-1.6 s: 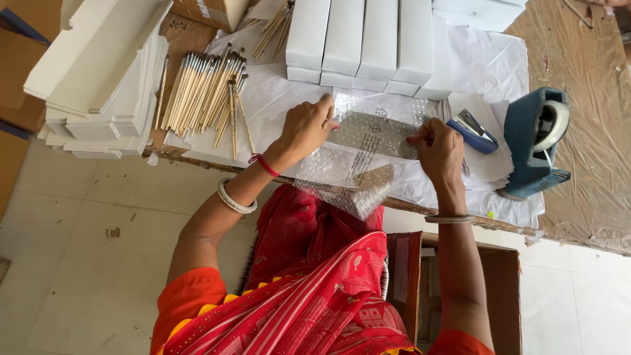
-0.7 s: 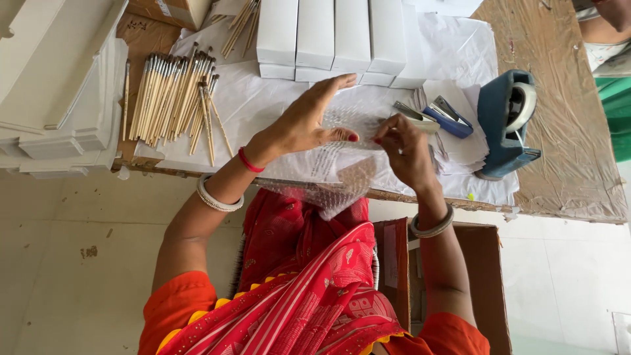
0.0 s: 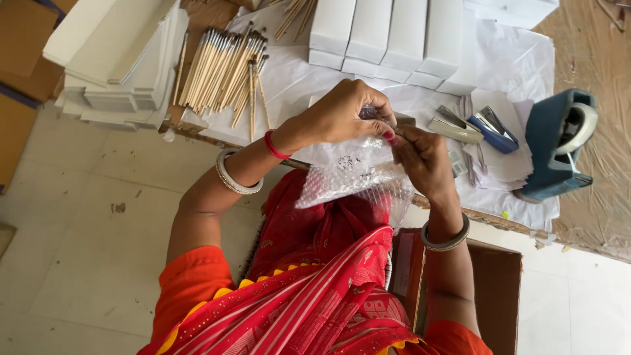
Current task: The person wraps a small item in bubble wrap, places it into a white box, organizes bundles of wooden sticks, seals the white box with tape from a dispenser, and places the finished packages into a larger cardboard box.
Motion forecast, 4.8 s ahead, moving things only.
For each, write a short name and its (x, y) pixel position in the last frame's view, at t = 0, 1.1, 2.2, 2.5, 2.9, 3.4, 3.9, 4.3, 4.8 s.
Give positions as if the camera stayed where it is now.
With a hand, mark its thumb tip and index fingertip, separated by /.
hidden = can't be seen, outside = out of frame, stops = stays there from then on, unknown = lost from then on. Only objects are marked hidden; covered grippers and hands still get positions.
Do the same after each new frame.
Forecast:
clear bubble wrap sheet: (355, 177) (322, 203) (437, 237) (373, 205) (354, 189) (358, 145) (363, 125) (368, 122) (370, 102)
open white cardboard box: (365, 124) (365, 124) (365, 124) (365, 124) (365, 124) (365, 124) (365, 124) (370, 105) (375, 90)
left hand: (390, 134)/(391, 127) (337, 172)/(328, 162) (47, 209)/(55, 220) (162, 221)/(136, 227) (330, 156)/(327, 142) (321, 106)/(320, 102) (316, 95)/(316, 104) (330, 108)/(347, 110) (328, 106)/(333, 107)
right hand: (393, 139)/(392, 151) (357, 180)/(364, 173) (461, 230)/(457, 230) (419, 189)/(413, 198) (399, 174)/(401, 167) (417, 145)/(415, 141) (410, 116)/(410, 128) (399, 112)/(390, 117) (396, 126)/(393, 124)

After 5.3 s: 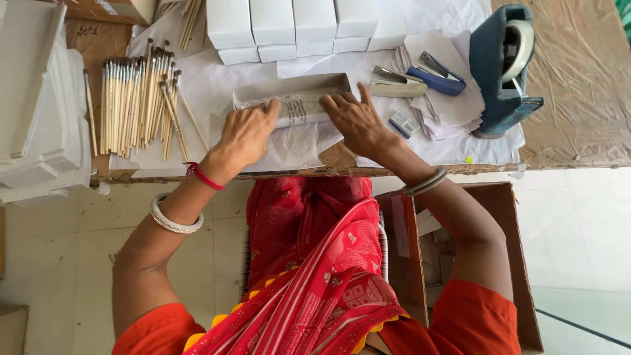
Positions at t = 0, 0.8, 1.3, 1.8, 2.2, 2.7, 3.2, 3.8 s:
clear bubble wrap sheet: (294, 109) (281, 111) (287, 110) (280, 118) stops
white paper slip: hidden (452, 96) (438, 117) (443, 101) (467, 103) (334, 70) (284, 103) (301, 101)
left hand: (256, 128)/(269, 110) (294, 134)/(322, 110) (303, 135)/(314, 105) (344, 106)/(361, 100) (465, 140)/(449, 134) (277, 69)/(291, 64) (235, 105)/(237, 113) (277, 100)/(284, 101)
right hand: (349, 121)/(325, 104) (449, 352)/(430, 348) (436, 111)/(436, 110) (457, 94)/(448, 94) (505, 90)/(498, 92) (386, 85)/(388, 78) (322, 100)/(316, 98) (323, 100)/(321, 107)

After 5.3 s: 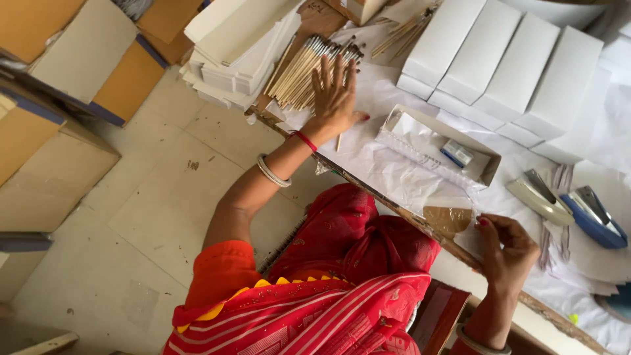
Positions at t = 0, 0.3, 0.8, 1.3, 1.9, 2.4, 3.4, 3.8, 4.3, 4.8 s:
bundle of wooden paintbrushes: (308, 75) (311, 67) (318, 63) (308, 41) (327, 79) (317, 100) (355, 336) (369, 322) (382, 297) (379, 295)
left hand: (364, 116)/(350, 52) (329, 94)/(286, 47) (322, 82)/(301, 58) (299, 59)/(293, 46) (347, 84)/(337, 50) (340, 123)/(334, 113) (384, 345)/(397, 335) outside/(409, 321) (372, 285)/(376, 278) (368, 283)/(370, 266)
right hand: (482, 223)/(485, 216) (482, 225)/(484, 217) (476, 233)/(475, 227) (480, 236)/(480, 231) (480, 233)/(479, 228) (488, 232)/(486, 226) (336, 334)/(341, 313) (349, 324)/(351, 310) (356, 295)/(364, 286) (351, 295)/(357, 286)

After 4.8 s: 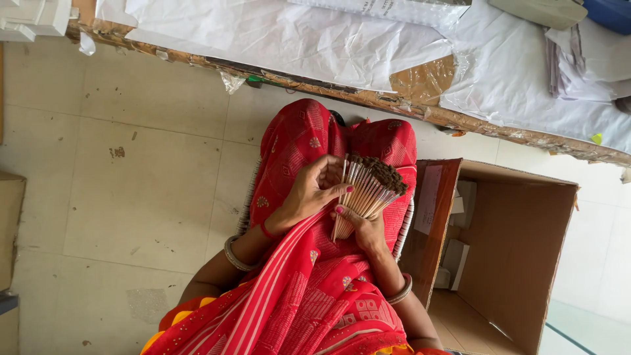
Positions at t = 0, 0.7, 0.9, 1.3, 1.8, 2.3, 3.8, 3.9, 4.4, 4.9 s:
bundle of wooden paintbrushes: (367, 194) (365, 199) (369, 196) (376, 194) (377, 192) (376, 189) (383, 189) (383, 189) (377, 186) (376, 187)
left hand: (350, 187)/(346, 169) (353, 190)/(351, 179) (347, 176)/(338, 160) (341, 171)/(348, 169) (332, 149)/(339, 162) (331, 143)/(334, 157) (344, 150)/(349, 165) (350, 149)/(347, 159) (363, 166)/(363, 167) (365, 163)/(364, 169)
right hand: (340, 208)/(343, 196) (339, 211)/(344, 201) (340, 209)/(342, 200) (347, 205)/(351, 193) (350, 201)/(352, 190) (350, 198)/(353, 189) (360, 196)/(357, 193) (359, 198)/(356, 193) (356, 197)/(354, 193) (354, 196)/(355, 188)

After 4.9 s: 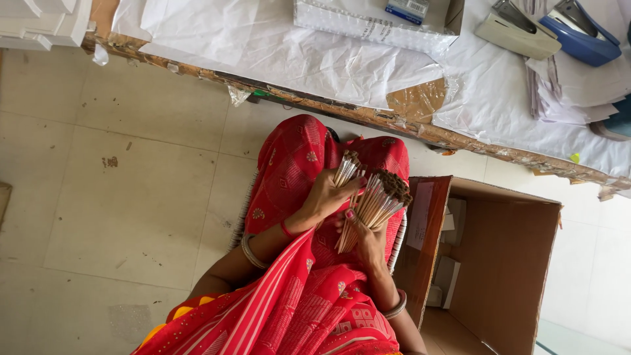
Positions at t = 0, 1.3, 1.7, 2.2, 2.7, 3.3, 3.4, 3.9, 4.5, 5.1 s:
bundle of wooden paintbrushes: (371, 204) (373, 207) (377, 210) (377, 209) (370, 205) (406, 196) (412, 166) outside (355, 203) (356, 205)
left hand: (361, 181)/(359, 187) (368, 191)/(363, 185) (345, 172)/(342, 167) (351, 178)/(343, 185) (354, 190)/(358, 185) (312, 160)/(308, 177) (295, 159)/(293, 175) (207, 150)/(212, 164) (336, 182)/(334, 187) (345, 190)/(341, 190)
right hand: (350, 212)/(350, 205) (352, 215)/(351, 208) (358, 216)/(355, 210) (356, 217)/(353, 211) (351, 219)/(349, 215) (376, 201)/(372, 195) (381, 174)/(376, 169) outside (341, 212)/(344, 213) (339, 211)/(334, 207)

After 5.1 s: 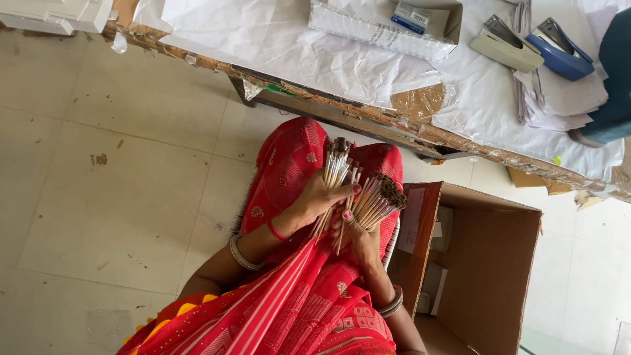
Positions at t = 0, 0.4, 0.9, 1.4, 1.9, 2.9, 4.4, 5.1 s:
bundle of wooden paintbrushes: (365, 205) (366, 206) (367, 203) (367, 206) (367, 209) (362, 209) (351, 209) (340, 196)
left hand: (356, 189)/(351, 190) (361, 191)/(353, 189) (362, 189)/(353, 188) (364, 191)/(353, 192) (363, 195)/(359, 191) (354, 186)/(351, 185) (339, 197)/(337, 180) (337, 181)/(336, 171)
right hand: (347, 211)/(342, 207) (348, 214)/(344, 209) (352, 213)/(352, 211) (356, 218)/(364, 209) (356, 216)/(350, 211) (357, 217)/(349, 214) (353, 224)/(350, 215) (351, 216)/(344, 214)

